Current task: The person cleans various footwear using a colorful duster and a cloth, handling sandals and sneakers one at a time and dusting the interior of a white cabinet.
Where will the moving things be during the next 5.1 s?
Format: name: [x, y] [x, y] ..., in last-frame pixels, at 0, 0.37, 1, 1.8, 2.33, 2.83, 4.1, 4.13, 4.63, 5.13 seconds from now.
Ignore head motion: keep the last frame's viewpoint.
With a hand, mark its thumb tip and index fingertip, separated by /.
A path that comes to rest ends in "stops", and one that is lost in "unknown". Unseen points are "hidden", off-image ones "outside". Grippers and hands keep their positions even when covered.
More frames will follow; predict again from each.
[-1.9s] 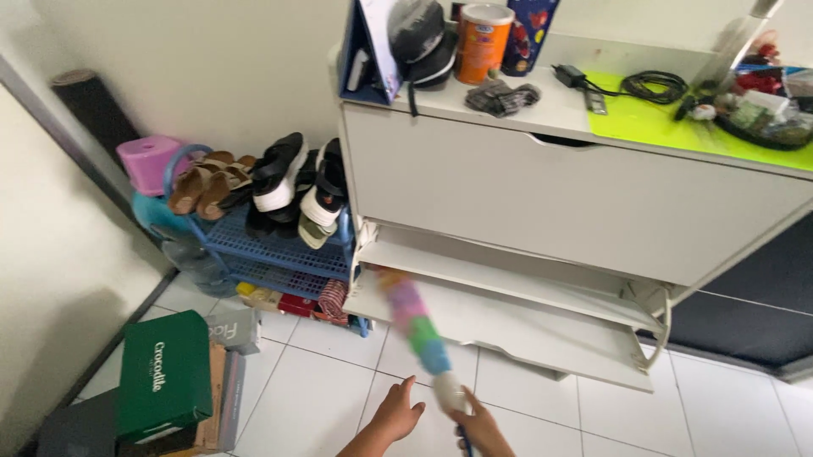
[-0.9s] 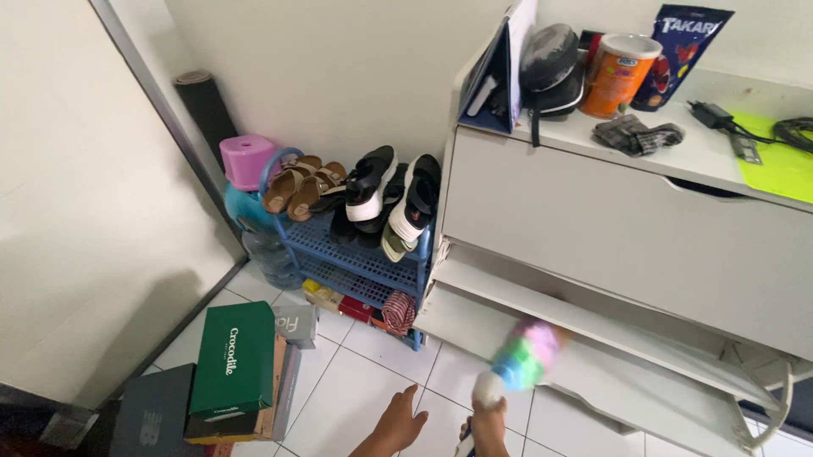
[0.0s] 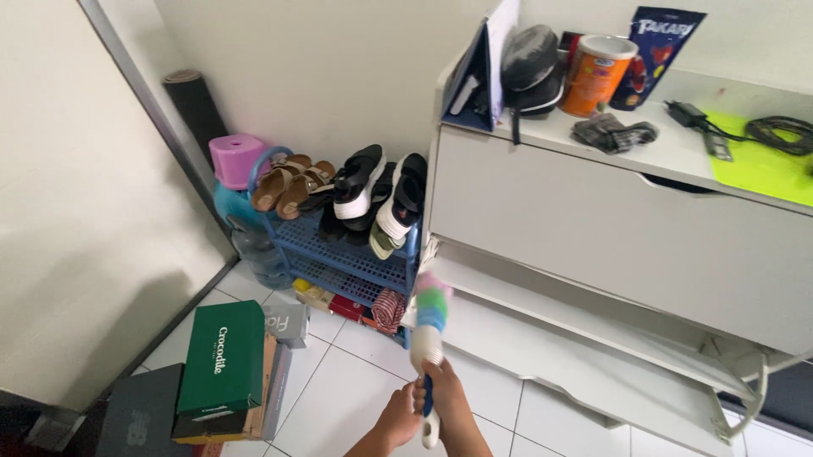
rainbow feather duster: [429, 325] [478, 350] [513, 376] [438, 360] [455, 367] [538, 409] [519, 408] [499, 400] [545, 393] [478, 361]
left hand: [422, 410]/[414, 382] [441, 411]/[426, 383] [432, 424]/[427, 390] [375, 422]/[373, 387] [379, 426]/[379, 391] [409, 436]/[409, 400] outside/[497, 430] outside/[488, 427] [428, 414]/[418, 387] [400, 391]/[392, 367]
right hand: [428, 364]/[429, 360] [462, 378]/[463, 381] [445, 419]/[484, 420] [400, 427]/[436, 403] [415, 430]/[451, 409] outside/[520, 446] outside outside [506, 422]/[524, 419] [442, 394]/[462, 392]

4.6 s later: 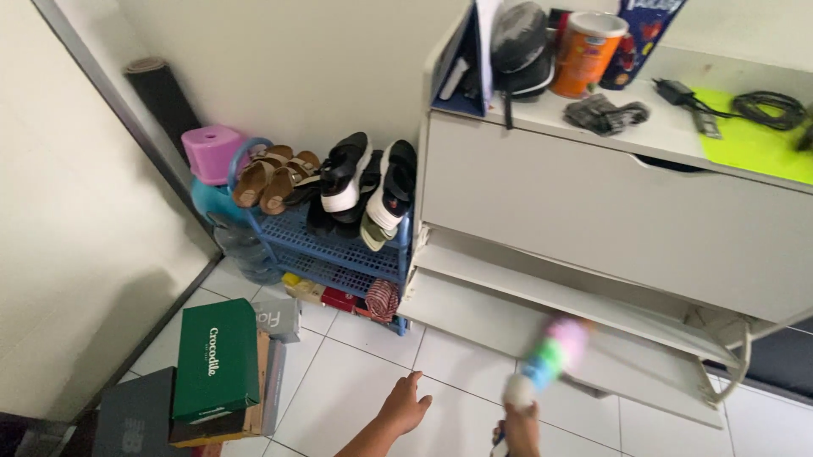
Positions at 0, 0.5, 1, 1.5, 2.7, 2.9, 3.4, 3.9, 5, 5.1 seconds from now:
rainbow feather duster: [541, 368] [474, 342] [459, 331] [469, 319] [626, 388] [664, 405] [678, 416] [604, 421] [550, 413] [485, 386]
left hand: [429, 398]/[417, 372] [399, 377]/[390, 355] [394, 372]/[386, 350] [410, 375]/[404, 353] [569, 417]/[557, 391] [579, 427]/[566, 400] [571, 433]/[558, 406] outside/[521, 428] [411, 451]/[403, 419] [411, 451]/[402, 420]
right hand: [505, 399]/[522, 394] [441, 377]/[461, 373] [445, 372]/[454, 367] [449, 361]/[471, 346] [626, 447]/[644, 436] [649, 451]/[669, 447] outside outside outside/[523, 455] [476, 454]/[500, 439]

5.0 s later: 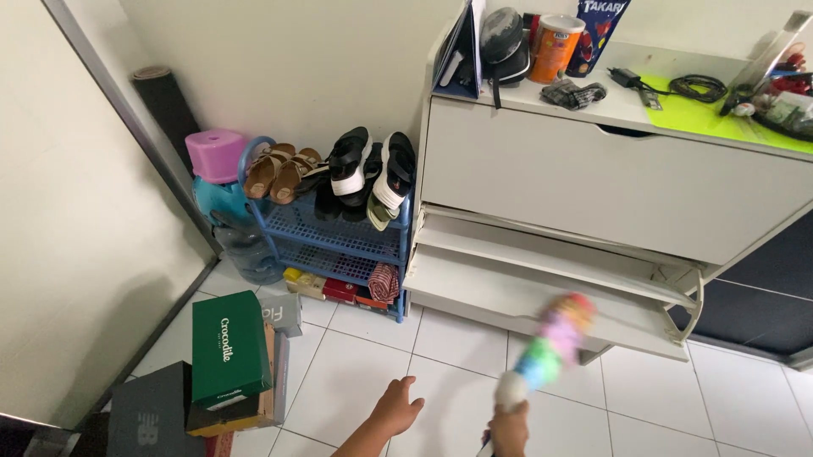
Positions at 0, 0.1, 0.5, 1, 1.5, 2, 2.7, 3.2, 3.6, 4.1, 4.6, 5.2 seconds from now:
rainbow feather duster: [539, 362] [481, 345] [541, 360] [470, 344] [566, 348] [627, 349] [469, 308] [409, 303] [408, 282] [442, 295] [482, 308] [609, 356]
left hand: [422, 400]/[411, 377] [422, 401]/[411, 378] [426, 400]/[415, 378] [453, 399]/[444, 376] [489, 386]/[476, 366] [493, 365]/[479, 348] [427, 363]/[413, 346] [386, 363]/[376, 348] [388, 361]/[379, 344] [386, 363]/[377, 346] [399, 358]/[391, 343] [478, 372]/[467, 353]
right hand: [501, 404]/[518, 402] [478, 403]/[497, 391] [503, 401]/[514, 397] [487, 405]/[494, 393] [544, 383]/[547, 384] [565, 361]/[573, 363] [459, 343]/[463, 339] [421, 340]/[423, 342] [416, 312]/[416, 312] [432, 325]/[440, 322] [454, 336]/[474, 334] [564, 378]/[580, 381]

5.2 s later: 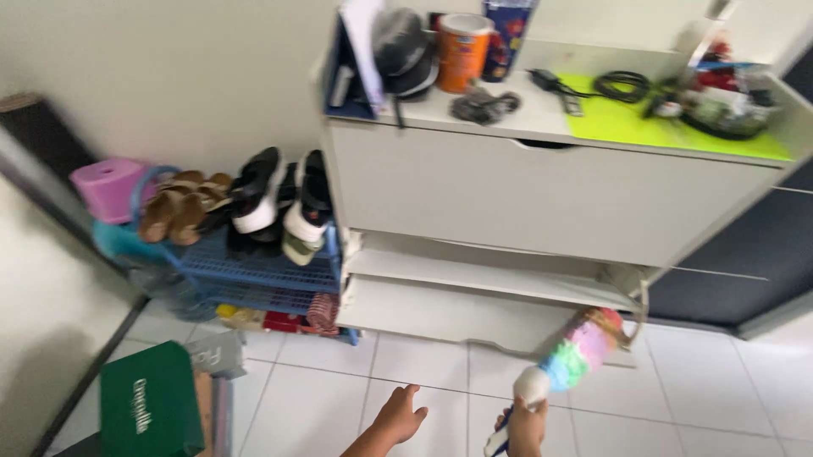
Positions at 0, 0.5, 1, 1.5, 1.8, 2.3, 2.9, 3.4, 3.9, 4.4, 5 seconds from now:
rainbow feather duster: [563, 368] [554, 360] [600, 378] [570, 371] [470, 361] [378, 370] [409, 359] [396, 338] [393, 341] [434, 333] [548, 329]
left hand: [426, 409]/[415, 386] [520, 426]/[509, 399] [539, 431]/[527, 404] [508, 428]/[497, 402] [448, 425]/[436, 397] [368, 439]/[356, 413] [351, 442]/[342, 415] [364, 406]/[369, 408] [363, 428]/[356, 397] [387, 425]/[379, 392] [460, 406]/[449, 376]
right hand: [519, 399]/[537, 397] [562, 413]/[571, 406] [585, 422]/[600, 413] [554, 416]/[567, 409] [494, 424]/[497, 409] [406, 430]/[414, 412] [388, 407]/[395, 402] [331, 413]/[363, 398] [374, 398]/[395, 382] [433, 385]/[444, 372] [515, 367]/[531, 357]

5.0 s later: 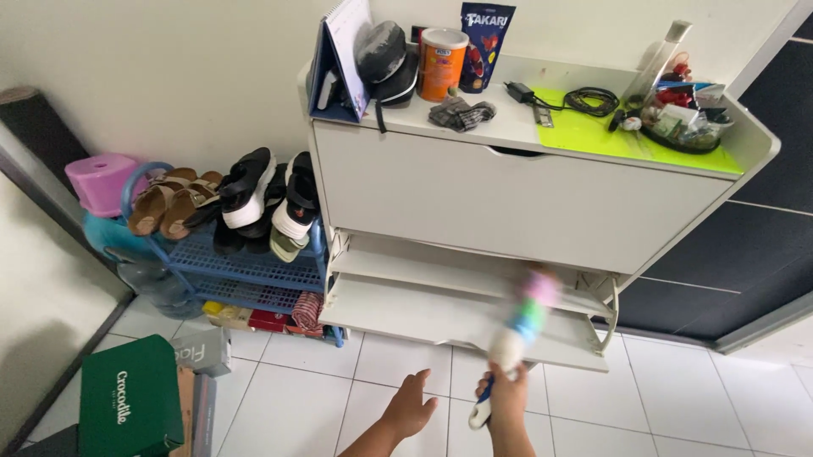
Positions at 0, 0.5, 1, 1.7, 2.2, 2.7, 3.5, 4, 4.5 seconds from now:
rainbow feather duster: [521, 328] [532, 307] [470, 309] [337, 307] [326, 331] [339, 343] [326, 362] [296, 373] [230, 385]
left hand: [434, 401]/[425, 372] [447, 392]/[436, 366] [404, 399]/[392, 370] [319, 416]/[310, 387] [332, 421]/[323, 389] [346, 423]/[339, 389] [336, 393]/[342, 391] [282, 397]/[298, 406] [240, 392]/[266, 395]
right hand: [488, 362]/[504, 354] [512, 345]/[524, 335] [434, 355]/[466, 340] [329, 369]/[361, 344] [337, 385]/[362, 365] [354, 406]/[379, 381] [338, 422]/[347, 413] [273, 445]/[276, 449] [233, 454]/outside

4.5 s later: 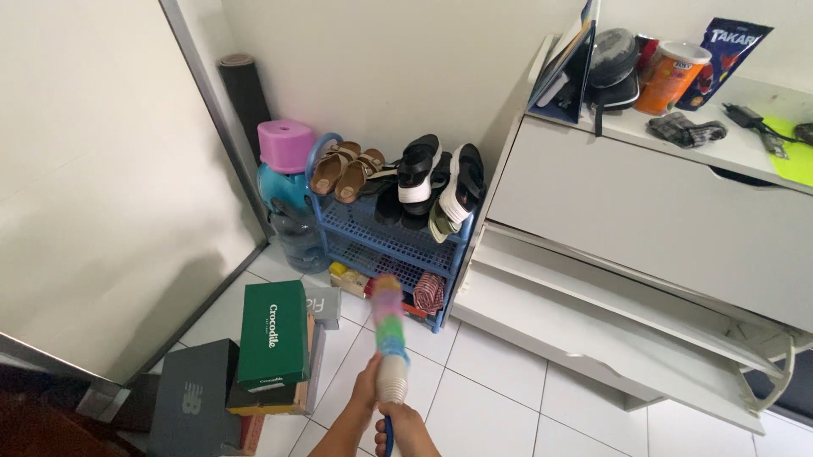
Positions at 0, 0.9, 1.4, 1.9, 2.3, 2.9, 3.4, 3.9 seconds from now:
rainbow feather duster: [390, 343] [357, 225] [355, 169] [347, 139] [356, 156] stops
left hand: [381, 352]/[398, 362] [386, 277]/[382, 281] [392, 210]/[375, 209] [387, 183]/[367, 180] [384, 198]/[367, 184] [399, 193]/[392, 176] [524, 346]/[539, 332] [567, 408]/[595, 390]
right hand: [383, 404]/[384, 408] [370, 300]/[384, 276] [381, 228]/[390, 207] [382, 198]/[390, 176] [393, 206]/[392, 191] [399, 213]/[402, 191] [514, 359]/[533, 337] [563, 419]/[588, 396]

